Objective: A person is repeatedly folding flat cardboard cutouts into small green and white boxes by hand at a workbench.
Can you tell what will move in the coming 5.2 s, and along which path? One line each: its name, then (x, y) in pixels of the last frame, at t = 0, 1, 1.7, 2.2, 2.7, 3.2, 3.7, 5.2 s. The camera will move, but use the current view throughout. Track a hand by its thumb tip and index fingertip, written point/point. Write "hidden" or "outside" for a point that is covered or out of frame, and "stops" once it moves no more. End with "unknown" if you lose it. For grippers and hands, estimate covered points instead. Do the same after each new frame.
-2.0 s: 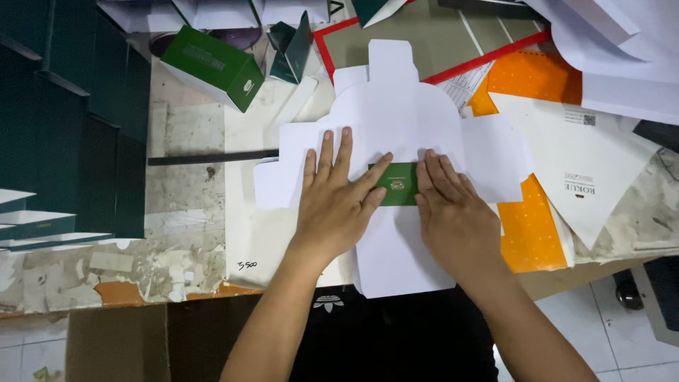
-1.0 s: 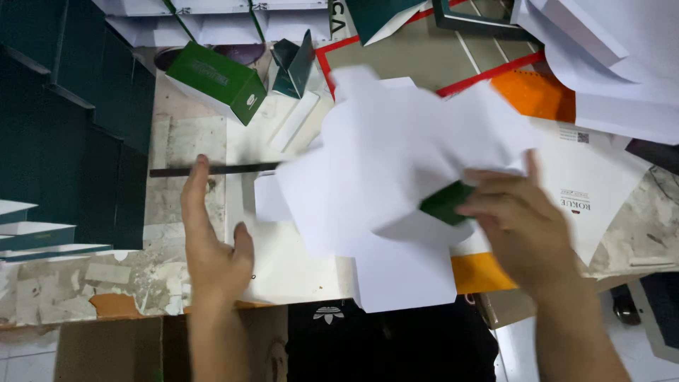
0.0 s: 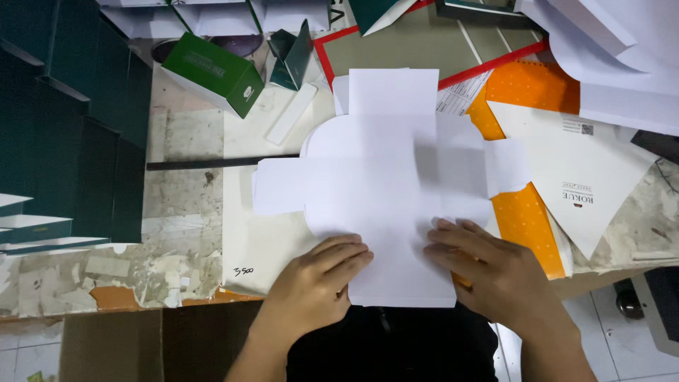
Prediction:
green and white cardboard box cutout: (395, 189) (395, 179) (396, 160) (395, 157) (395, 154) (394, 156) (394, 154) (383, 176)
left hand: (338, 272)/(371, 256) (368, 231)/(378, 214) (361, 193)/(385, 145) (370, 185)/(379, 155) (377, 188)/(392, 164) (395, 184)/(397, 159) (378, 194)/(384, 147) (382, 276)/(387, 273)
right hand: (456, 254)/(429, 250) (412, 246)/(416, 208) (426, 188)/(423, 165) (384, 192)/(382, 164) (408, 188)/(409, 155) (409, 193)/(406, 157) (410, 191)/(407, 155) (452, 269)/(427, 264)

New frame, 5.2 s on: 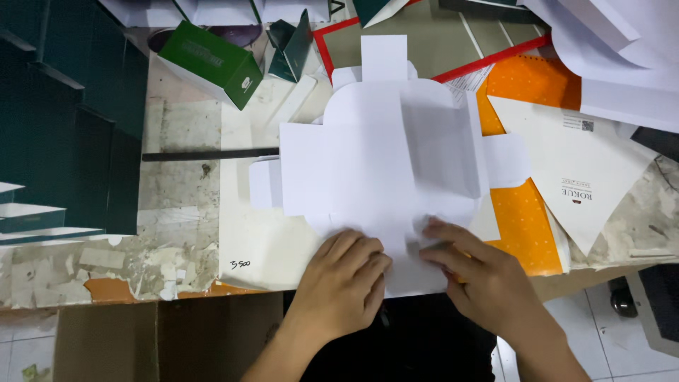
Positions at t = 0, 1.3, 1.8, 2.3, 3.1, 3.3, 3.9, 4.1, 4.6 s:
green and white cardboard box cutout: (382, 170) (393, 145) (392, 143) (392, 151) (393, 135) (394, 136) (395, 134) (395, 135) (407, 181)
left hand: (380, 270)/(385, 267) (377, 194)/(384, 153) (372, 182)/(378, 153) (389, 203)/(386, 164) (388, 192)/(387, 157) (389, 190)/(388, 156) (389, 186)/(386, 154) (392, 189)/(387, 153) (455, 301)/(467, 256)
right hand: (451, 264)/(425, 258) (415, 187)/(422, 151) (407, 188)/(408, 170) (411, 208)/(405, 176) (431, 207)/(420, 175) (434, 204)/(419, 177) (432, 199)/(418, 174) (432, 195)/(418, 171) (469, 232)/(480, 198)

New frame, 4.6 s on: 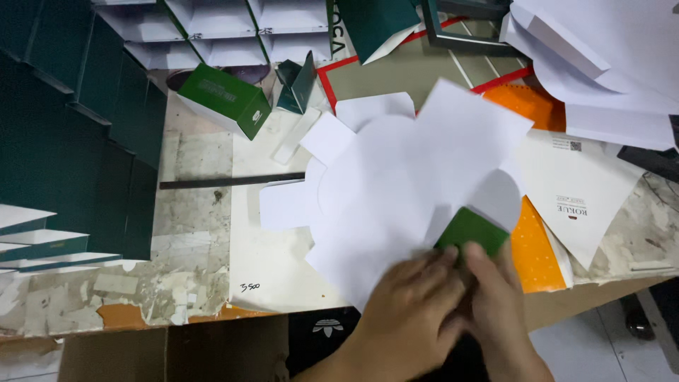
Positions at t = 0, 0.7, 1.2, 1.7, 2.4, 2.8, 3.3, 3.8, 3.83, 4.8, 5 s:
green and white cardboard box cutout: (408, 202) (424, 232) (417, 243) (406, 248) (401, 249) (400, 252) (399, 248) (398, 248) (397, 249) (406, 254) (408, 252)
left hand: (460, 315)/(468, 270) (343, 271)/(342, 215) (342, 261)/(347, 218) (365, 260)/(355, 207) (347, 252)/(350, 202) (357, 225)/(346, 197) (373, 244)/(364, 195) (366, 253)/(356, 206) (366, 251)/(355, 206) (359, 222)/(366, 205) (361, 225)/(375, 238)
right hand: (470, 249)/(479, 217) (485, 257)/(504, 222) (477, 277)/(488, 241) (441, 246)/(452, 231) (438, 217)/(444, 215) (464, 229)/(462, 238) (443, 254)/(436, 208) (441, 236)/(440, 191) (440, 235)/(437, 193) (458, 227)/(435, 215) (454, 227)/(438, 228)

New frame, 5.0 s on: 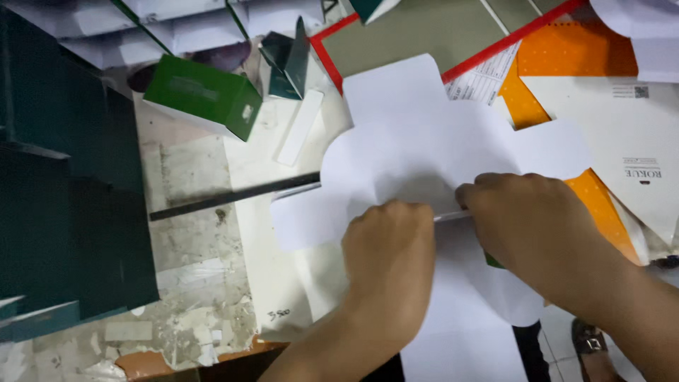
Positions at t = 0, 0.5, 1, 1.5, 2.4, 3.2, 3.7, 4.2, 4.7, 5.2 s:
green and white cardboard box cutout: (456, 255) (448, 262) (453, 260) (445, 224) (448, 234) (452, 235) (456, 241) (443, 236) (452, 247) (503, 170)
left hand: (395, 229)/(413, 242) (401, 229)/(418, 236) (391, 215)/(404, 220) (353, 252)/(348, 132) (383, 263)/(389, 250) (414, 270)/(372, 194) (416, 296)/(405, 249) (388, 251)/(411, 195) (394, 242)/(415, 242) (452, 174)/(422, 124)
right hand: (508, 218)/(487, 220) (493, 215)/(475, 228) (492, 198)/(487, 221) outside (515, 236)/(492, 218) (515, 202)/(501, 215) (496, 249)/(492, 208) (490, 224)/(467, 200) (481, 206)/(475, 220) (490, 184)/(525, 114)

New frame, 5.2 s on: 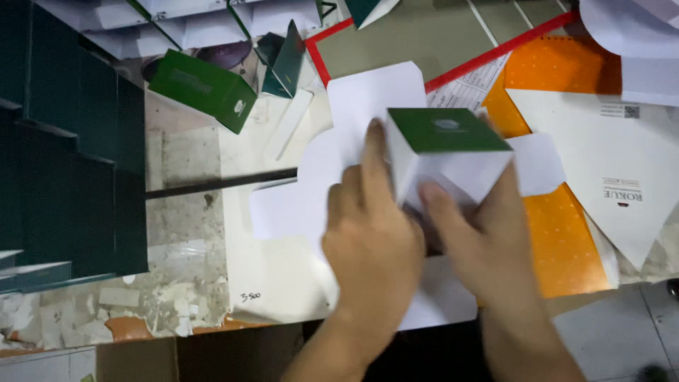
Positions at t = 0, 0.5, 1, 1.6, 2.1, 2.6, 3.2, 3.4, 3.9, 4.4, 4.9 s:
green and white cardboard box cutout: (446, 175) (455, 174) (444, 228) (440, 274) (453, 235) (439, 257) (332, 218) (428, 222) (417, 251) (424, 277) (429, 294)
left hand: (400, 175)/(370, 126) (406, 228)/(373, 133) (448, 238)/(391, 161) (413, 221)/(443, 192) (382, 262)/(356, 183) (378, 277)/(377, 222) (333, 272)/(261, 211) (399, 312)/(422, 250) (384, 279)/(349, 193) (385, 232)/(387, 179) (385, 236)/(446, 153)
right hand: (433, 187)/(474, 123) (463, 198)/(473, 193) (485, 207)/(478, 149) (459, 245)/(457, 202) (490, 252)/(556, 163) (490, 212)/(438, 177) (440, 309)/(471, 201) (484, 242)/(518, 188) (442, 231)/(451, 168) (427, 238)/(420, 201) (440, 250)/(434, 217)

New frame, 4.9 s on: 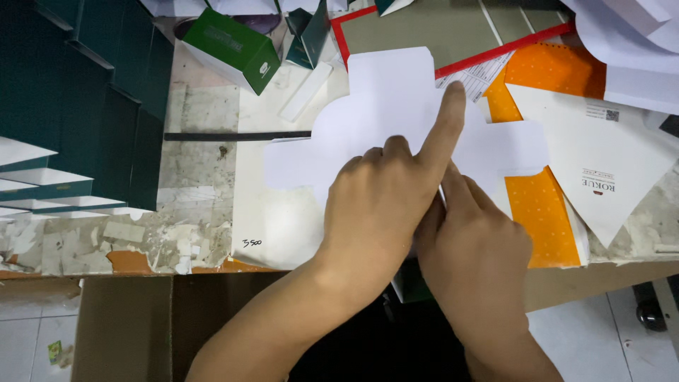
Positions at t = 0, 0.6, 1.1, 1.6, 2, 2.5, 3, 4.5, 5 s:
green and white cardboard box cutout: (422, 228) (417, 223) (392, 207) (397, 228) (366, 221) (313, 237) hidden hidden hidden
left hand: (389, 175)/(452, 93) (381, 179)/(436, 100) (360, 190)/(339, 133) (366, 200)/(360, 155) (371, 202)/(356, 140) (312, 254)/(284, 200) unknown
right hand: (436, 194)/(433, 166) (426, 195)/(425, 157) (411, 193)/(420, 144) (398, 185)/(387, 176) (380, 189)/(387, 177) (381, 275)/(341, 277) (426, 283)/(409, 232) (414, 221)/(417, 181) (435, 202)/(428, 179)

